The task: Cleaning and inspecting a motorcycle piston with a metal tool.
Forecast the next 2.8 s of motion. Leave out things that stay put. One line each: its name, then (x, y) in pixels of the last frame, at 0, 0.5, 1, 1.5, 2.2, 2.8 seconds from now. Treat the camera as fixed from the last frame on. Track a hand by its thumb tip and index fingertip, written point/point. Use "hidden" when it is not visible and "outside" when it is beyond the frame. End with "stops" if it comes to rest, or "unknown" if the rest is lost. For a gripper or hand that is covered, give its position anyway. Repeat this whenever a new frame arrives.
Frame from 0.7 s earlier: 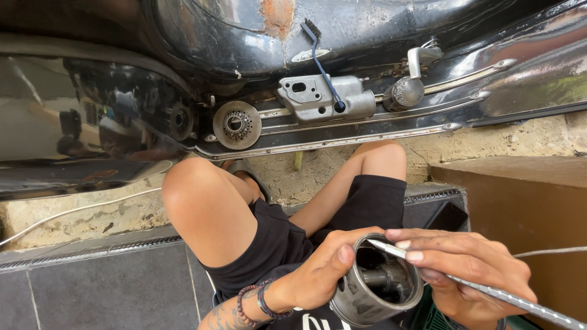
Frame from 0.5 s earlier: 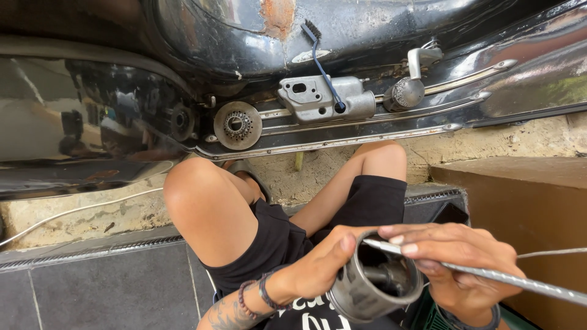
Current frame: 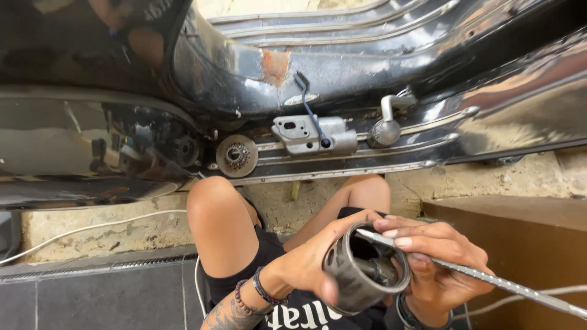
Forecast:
hollow metal motorcycle piston: (366, 267) (473, 292) (451, 284) (347, 268) (206, 296) (317, 260)
long pointed metal tool: (477, 274) outside outside outside outside outside
left hand: (329, 298)/(386, 234) outside/(484, 244) (474, 324)/(476, 261) (367, 297)/(372, 258) outside/(218, 275) (316, 298)/(340, 284)
right hand: (418, 258)/(401, 241) (576, 285)/(528, 259) outside/(545, 294) outside/(460, 299) outside outside/(367, 322)

